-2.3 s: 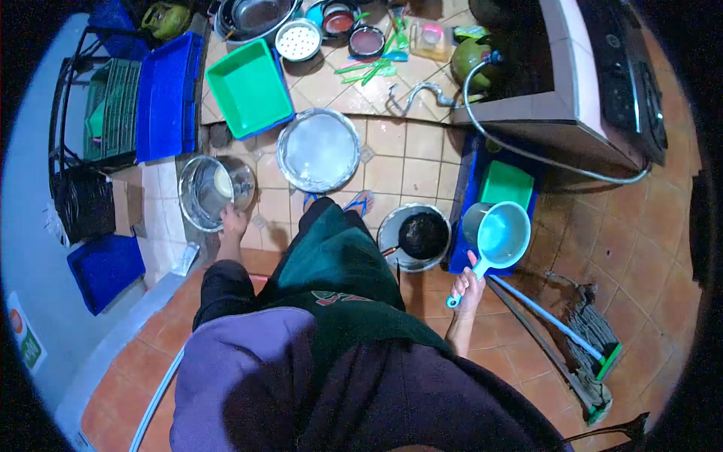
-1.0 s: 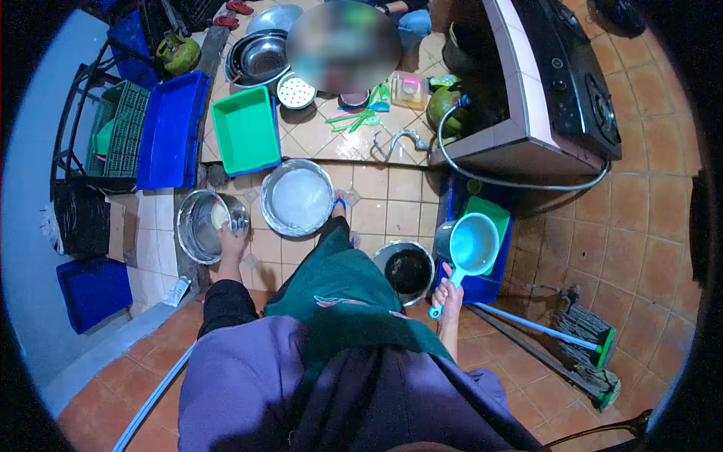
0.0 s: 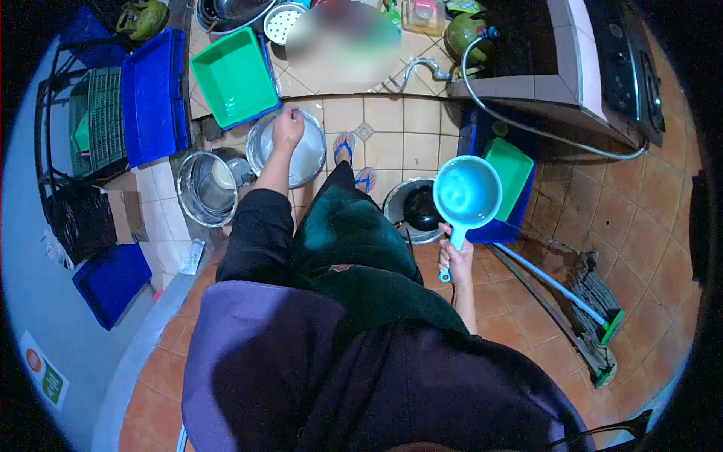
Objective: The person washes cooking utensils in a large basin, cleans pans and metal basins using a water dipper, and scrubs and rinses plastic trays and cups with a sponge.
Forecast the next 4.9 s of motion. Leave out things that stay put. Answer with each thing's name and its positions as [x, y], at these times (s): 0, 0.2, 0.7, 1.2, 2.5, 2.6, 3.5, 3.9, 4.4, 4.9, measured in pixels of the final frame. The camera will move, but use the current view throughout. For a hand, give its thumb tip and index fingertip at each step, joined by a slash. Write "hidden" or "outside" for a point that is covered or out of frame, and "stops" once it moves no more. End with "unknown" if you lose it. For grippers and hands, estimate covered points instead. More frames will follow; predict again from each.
light blue water dipper: [467, 194] [427, 168] [328, 114] [305, 89] [443, 145] [442, 151] [469, 161] [473, 197] [467, 180] [447, 154]
green ribbed plastic cup: hidden hidden hidden hidden outside outside [416, 120] [496, 138] [530, 134] [530, 134]
left hand: [299, 116]/[295, 108] [311, 112]/[308, 108] [288, 125]/[289, 128] [270, 114]/[272, 113] outside [400, 13]/outside [444, 131]/[445, 129] [506, 143]/[511, 140] [374, 128]/[366, 127] [407, 124]/[399, 129]
right hand: [444, 241]/[443, 225] [418, 222]/[414, 206] [337, 157]/[340, 156] [310, 133]/[313, 130] [423, 162]/[421, 158] [423, 166]/[420, 163] [449, 174]/[448, 169] [457, 202]/[453, 201] [450, 192]/[447, 191] [431, 173]/[432, 175]

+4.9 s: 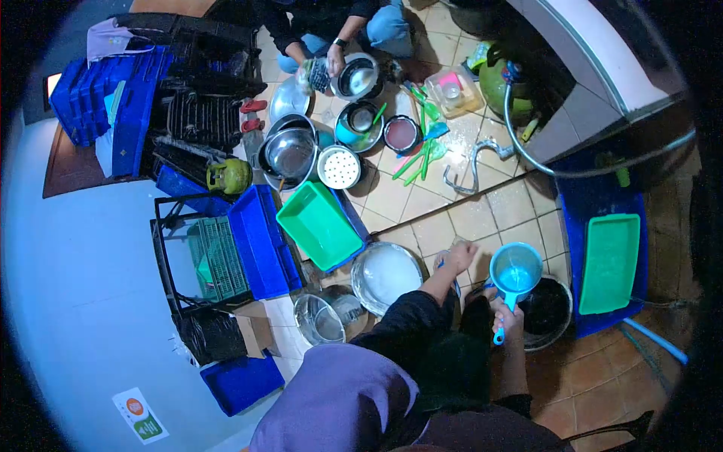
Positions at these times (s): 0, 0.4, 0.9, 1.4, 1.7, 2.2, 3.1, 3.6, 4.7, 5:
light blue water dipper: [515, 270] [504, 261] [488, 263] [482, 265] [479, 263] [455, 251] [457, 238] [476, 244] [541, 305] [537, 311]
green plastic tray: [609, 263] [609, 263] [609, 263] [609, 263] [609, 263] [609, 263] [609, 263] [609, 263] [599, 276] [584, 271]
left hand: [471, 244]/[466, 251] [446, 242]/[441, 245] [422, 251]/[418, 255] [443, 265]/[442, 266] [409, 267]/[409, 268] [409, 253]/[406, 255] [364, 245]/[358, 245] [435, 250]/[439, 250] [580, 252]/[585, 242] [575, 244]/[578, 228]
right hand: [498, 302]/[501, 303] [488, 295]/[488, 295] [474, 295]/[475, 300] [471, 296]/[471, 299] [468, 294]/[469, 297] [450, 282]/[451, 285] [448, 269]/[449, 272] [461, 272]/[460, 275] [521, 326]/[518, 327] [518, 330]/[514, 329]

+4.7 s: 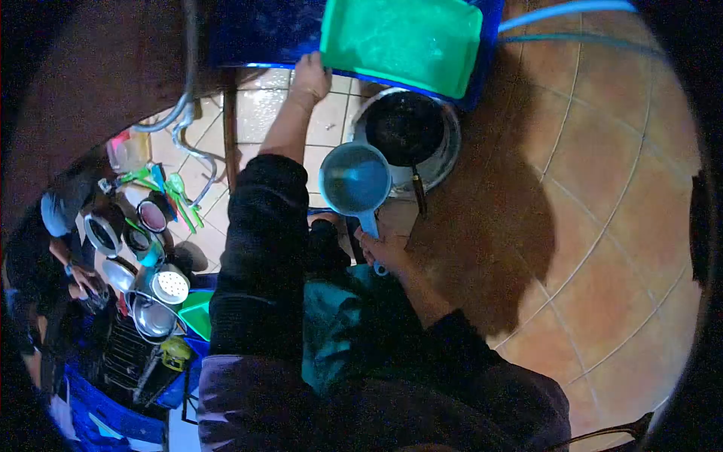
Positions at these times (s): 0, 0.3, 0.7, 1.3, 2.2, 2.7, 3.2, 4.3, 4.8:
light blue water dipper: [355, 181] [373, 175] [378, 177] [386, 177] [354, 195] [251, 239] [235, 253] [214, 279] [201, 280]
green plastic tray: [401, 40] [390, 51] [385, 46] [345, 19] [369, 5] stops
green plastic tray: [197, 313] [197, 313] [197, 313] [197, 313] [197, 313] [211, 321] [220, 313] [209, 334] [216, 335]
left hand: [328, 68]/[319, 53] [330, 59]/[312, 46] [331, 34]/[323, 38] outside [261, 206]/[246, 215] [219, 300]/[225, 300] [219, 291]/[222, 298] [217, 345]/[217, 343] [229, 362]/[228, 357]
right hand: [359, 233]/[359, 235] [373, 225]/[372, 226] [378, 224]/[377, 229] [385, 230]/[384, 232] [368, 249]/[375, 249] [284, 278]/[289, 275] [257, 283]/[262, 279] [240, 305]/[242, 304] [229, 308]/[233, 307]

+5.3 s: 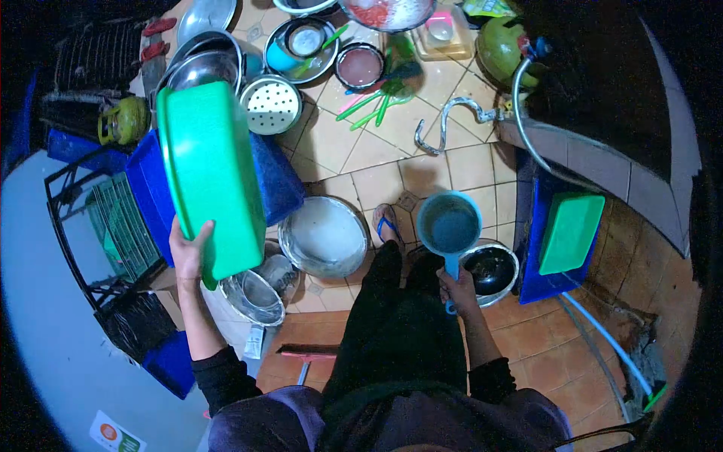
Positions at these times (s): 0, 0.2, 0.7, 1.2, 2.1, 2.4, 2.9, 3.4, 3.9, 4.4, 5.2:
light blue water dipper: [450, 226] [456, 232] [478, 247] [479, 255] [488, 266] [488, 268] [474, 264] [480, 259] [482, 261] [484, 265] [478, 259]
green plastic tray: [211, 181] [290, 146] [399, 77] [405, 81] [443, 96] [443, 96] [420, 105] [387, 94] [390, 177] [445, 171] [458, 127]
left hand: [210, 221]/[199, 209] [275, 201]/[260, 179] [397, 128]/[404, 120] [407, 123]/[401, 107] [400, 178]/[380, 176] [407, 147]/[385, 147] [394, 111]/[389, 105] [319, 129]/[314, 124] [322, 230]/[321, 225] [392, 192]/[391, 190] [384, 146]/[367, 148]
right hand: [440, 273]/[443, 274] [445, 278]/[448, 280] [459, 287]/[461, 289] [460, 290]/[461, 291] [468, 299]/[468, 300] [469, 299]/[470, 301] [457, 293]/[457, 295] [464, 291]/[464, 292] [466, 294]/[466, 295] [469, 294]/[469, 297] [462, 290]/[462, 291]

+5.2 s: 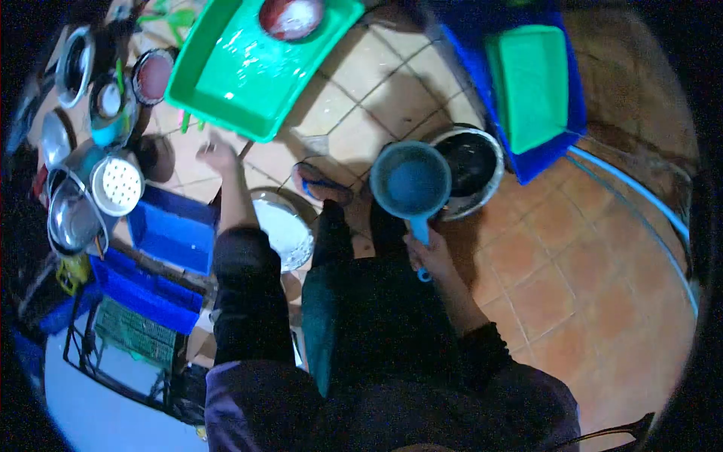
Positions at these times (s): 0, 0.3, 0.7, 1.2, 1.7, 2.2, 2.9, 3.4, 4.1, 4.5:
light blue water dipper: [410, 182] [487, 203] [569, 231] [639, 205] [590, 127] [598, 98] [623, 76] [609, 106] [619, 96] [627, 97]
green ribbed plastic cup: outside outside outside outside outside [510, 5] [469, 15] [442, 24] [517, 4] [522, 16]
yellow-green plastic cup: outside outside outside outside outside outside [436, 2] [405, 21] [481, 6] outside
left hand: [214, 131]/[204, 146] [322, 177]/[315, 174] [362, 123]/[355, 122] [449, 115]/[449, 99] [525, 6]/[539, 3] [504, 13]/[504, 1] [482, 24]/[474, 19] [434, 6]/[430, 4] outside [522, 22]/[510, 13]
right hand: [407, 238]/[411, 238] [432, 239]/[431, 240] [490, 236]/[483, 237] [560, 180]/[554, 178] [523, 118]/[521, 121] [531, 95]/[526, 97] [551, 75]/[564, 69] [539, 104]/[539, 107] [549, 99]/[543, 94] [560, 85]/[557, 84]

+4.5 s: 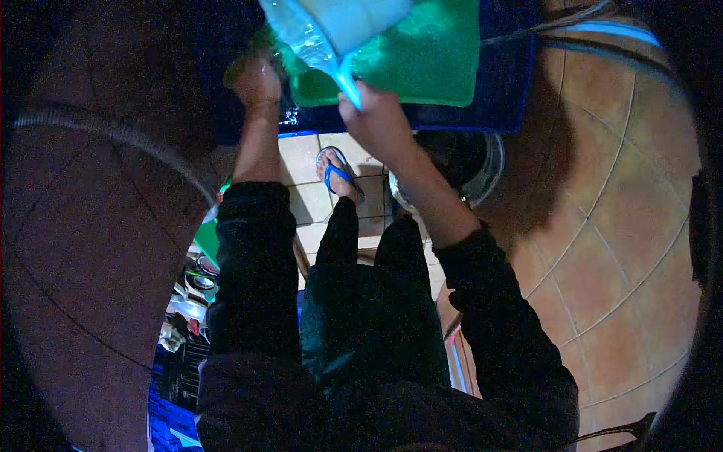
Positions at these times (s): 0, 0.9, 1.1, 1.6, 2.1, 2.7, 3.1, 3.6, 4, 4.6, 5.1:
light blue water dipper: [333, 25] [482, 16] [484, 18] stops
green ribbed plastic cup: [267, 45] [225, 65] [234, 71] [262, 118] [270, 141] [255, 211] [250, 288] [269, 374] [276, 421] outside [302, 438]
yellow-green plastic cup: [235, 75] [241, 99] [249, 107] [273, 158] [290, 178] [290, 241] [298, 301] [317, 368] [320, 413] [298, 445] [305, 432]
green plastic tray: [390, 51] [390, 51] [390, 51] [390, 51] [364, 52] [333, 64] [350, 51] [437, 40] [367, 409] outside outside
left hand: [272, 54]/[262, 61] [200, 87]/[205, 86] [208, 95]/[215, 96] [237, 148]/[240, 144] [248, 170]/[253, 164] [233, 242]/[239, 227] [246, 316]/[243, 300] [279, 394]/[276, 378] [287, 430]/[283, 422] outside [315, 440]/[302, 439]
right hand: [343, 99]/[345, 91] [476, 42]/[490, 24] [465, 22]/[476, 15] [487, 59]/[495, 39] [374, 113]/[376, 86] [371, 58]/[387, 51] [438, 20]/[435, 25] [591, 75]/[553, 76] [440, 450]/[450, 428] outside outside

